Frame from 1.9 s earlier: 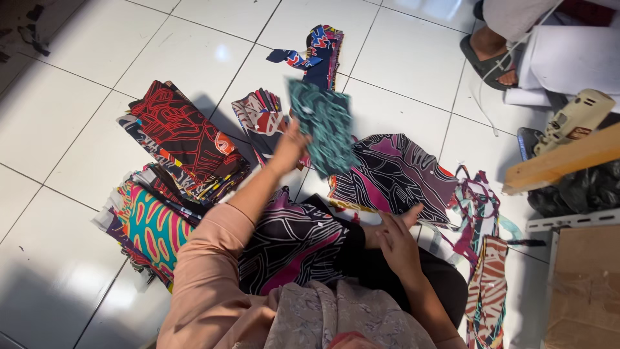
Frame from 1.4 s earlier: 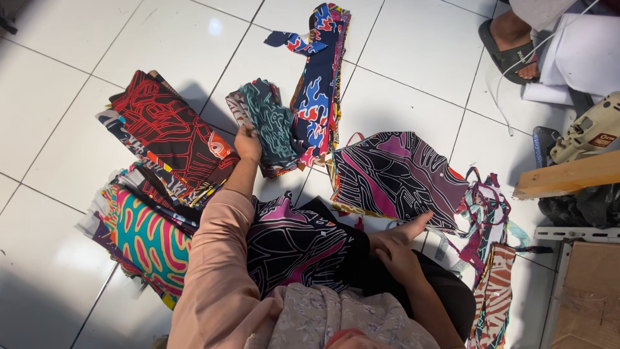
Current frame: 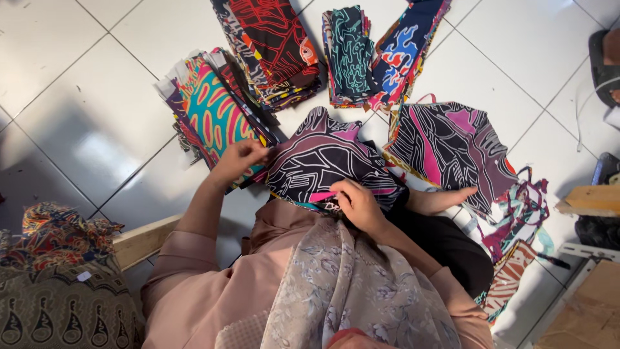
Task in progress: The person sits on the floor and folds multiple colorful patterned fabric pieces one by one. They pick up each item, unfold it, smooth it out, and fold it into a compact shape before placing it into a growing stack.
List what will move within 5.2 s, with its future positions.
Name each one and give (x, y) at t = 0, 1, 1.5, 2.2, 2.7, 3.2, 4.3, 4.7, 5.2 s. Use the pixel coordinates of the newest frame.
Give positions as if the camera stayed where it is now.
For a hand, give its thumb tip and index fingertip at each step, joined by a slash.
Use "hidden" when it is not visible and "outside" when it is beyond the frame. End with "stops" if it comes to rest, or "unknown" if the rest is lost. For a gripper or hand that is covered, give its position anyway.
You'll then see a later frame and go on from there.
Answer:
black, pink and purple fabric piece: (327, 163) (335, 142) (344, 151) (325, 148) (324, 154) (450, 167) (399, 244) (396, 242) (393, 243)
black, pink and purple fabric piece: (450, 150) (450, 150) (450, 150) (450, 150) (450, 150) (450, 150) (450, 150) (467, 165) (478, 167)
left hand: (264, 154)/(261, 156) (274, 149)/(277, 144) (315, 178)/(315, 155) (331, 212)/(336, 196) (247, 135)/(256, 133) (367, 142)/(367, 140) (370, 235)/(382, 219) stops
right hand: (339, 193)/(335, 188) (371, 187)/(388, 188) (372, 193)/(366, 188) (384, 161)/(381, 158) (372, 194)/(365, 190) (566, 263)/(569, 256) (401, 166)/(403, 163) (400, 166)/(401, 163) (414, 162)/(414, 160)

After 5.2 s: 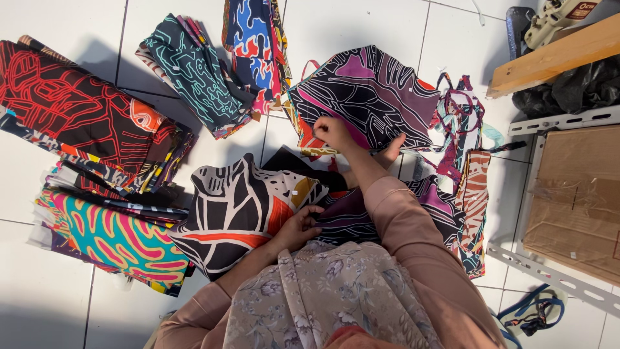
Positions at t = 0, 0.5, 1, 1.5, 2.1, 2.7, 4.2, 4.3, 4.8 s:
black, pink and purple fabric piece: (368, 97) (387, 97) (380, 93) (358, 69) (470, 207) (453, 207) (516, 194) (514, 179) (484, 147)
left hand: (320, 231)/(323, 211) (315, 227)/(319, 216) (330, 100)/(327, 99) (311, 81)/(311, 83) (346, 180)/(345, 182) (358, 152)/(353, 151) (372, 70)/(378, 66) (362, 42)/(367, 28) (255, 27)/outside
right hand: (316, 130)/(314, 129) (354, 95)/(354, 92) (332, 100)/(333, 99) (396, 87)/(392, 82) (486, 272)/(488, 252) (526, 266)/(530, 254) outside outside outside

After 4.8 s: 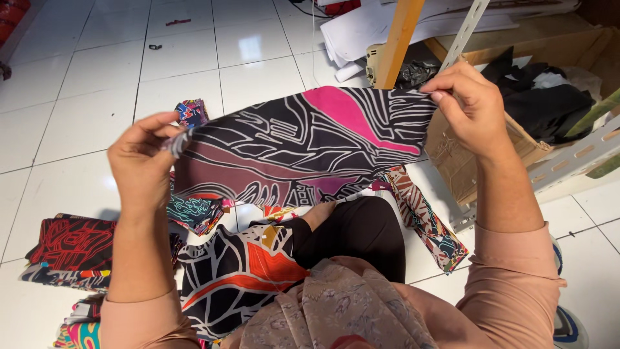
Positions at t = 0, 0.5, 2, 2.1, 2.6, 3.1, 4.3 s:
black, pink and purple fabric piece: (300, 143) (297, 154) (243, 212) (242, 217) (241, 220) (251, 235) (235, 261)
left hand: (186, 138)/(175, 119) (180, 166)/(168, 151) (207, 226)/(235, 202) (195, 232)/(222, 208) (199, 249)/(221, 229) (231, 266)/(224, 245) (246, 262)/(243, 256)
right hand: (435, 94)/(429, 92) (442, 101)/(444, 90) (325, 193)/(297, 196) (308, 200)/(296, 200) (298, 218)/(313, 187) (308, 229)/(306, 188) (299, 277)/(282, 259)

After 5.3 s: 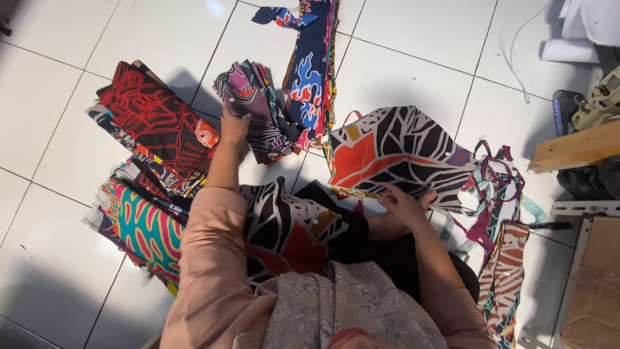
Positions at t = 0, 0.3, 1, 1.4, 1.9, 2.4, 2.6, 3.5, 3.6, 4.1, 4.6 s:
black, pink and purple fabric piece: (254, 109) (266, 114) stops
black, white and orange fabric piece: (286, 233) (286, 233) (265, 211) (260, 225) (281, 231) (283, 217) (309, 212) (431, 239) (433, 259) (385, 257) (368, 262)
left hand: (249, 113)/(228, 101) (230, 187)/(225, 179) (196, 221)/(190, 212) (207, 208)/(211, 202) (235, 225)/(231, 206) (222, 234)/(221, 215) (214, 225)/(192, 195) (360, 238)/(362, 232) (362, 259)/(364, 251) (346, 270)/(350, 266) (344, 233)/(345, 222)
right hand: (381, 200)/(384, 185) (379, 189)/(380, 177) (269, 240)/(272, 233) (244, 262)/(245, 233) (249, 227)/(252, 223) (259, 217)/(255, 215) (273, 186)/(269, 181) (490, 306)/(488, 289) (476, 330)/(476, 308) (341, 184)/(345, 177) (348, 186)/(349, 183)

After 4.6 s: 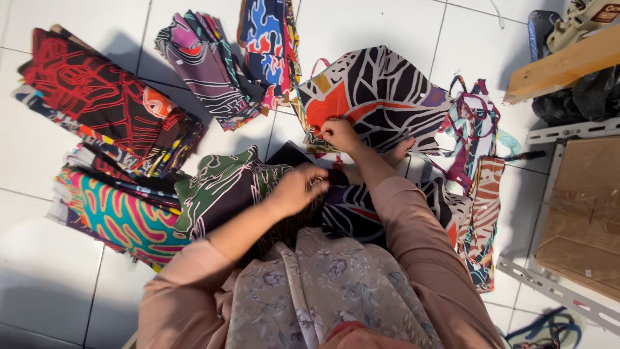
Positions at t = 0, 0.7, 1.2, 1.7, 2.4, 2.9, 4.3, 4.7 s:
black, white and orange fabric piece: (354, 211) (405, 217) (396, 209) (434, 215) hidden hidden hidden hidden
black, white and orange fabric piece: (373, 99) (499, 85) (539, 256) (388, 177) (417, 216) (321, 164) (197, 91) (181, 70)
left hand: (324, 188)/(323, 177) (343, 208)/(346, 213) (325, 189)/(331, 171) (356, 185)/(364, 180) (416, 188)/(416, 174) (368, 106)/(350, 91) outside outside
right hand: (324, 137)/(324, 133) (548, 63)/(582, 41) (520, 166)/(517, 160) (376, 177)/(379, 175) (435, 181)/(432, 178) (369, 187)/(360, 173) (282, 185)/(283, 149) (310, 158)/(308, 145)

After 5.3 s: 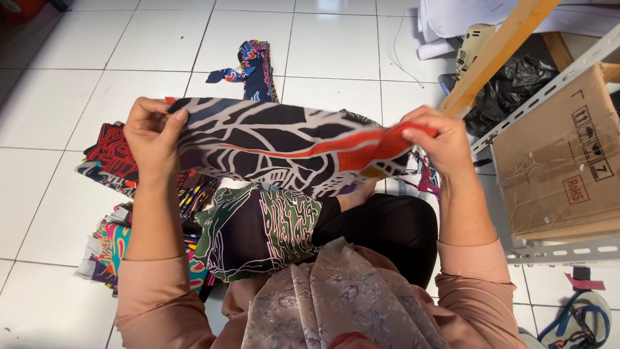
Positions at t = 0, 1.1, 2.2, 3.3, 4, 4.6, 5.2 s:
black, white and orange fabric piece: (291, 145) (239, 179) (276, 146) (287, 125) (276, 186) (255, 212) (248, 200)
left hand: (186, 113)/(168, 110) (189, 107)/(190, 114) (146, 130)/(128, 102) (287, 167)/(296, 158) (222, 185)/(253, 166) (191, 210)/(233, 186) (187, 219)/(195, 211)
right hand: (405, 134)/(402, 129) (308, 225)/(306, 221) (400, 133)/(411, 125) (312, 152)/(311, 134) (353, 187)/(346, 165) (322, 203)/(324, 173) (307, 216)/(297, 207)

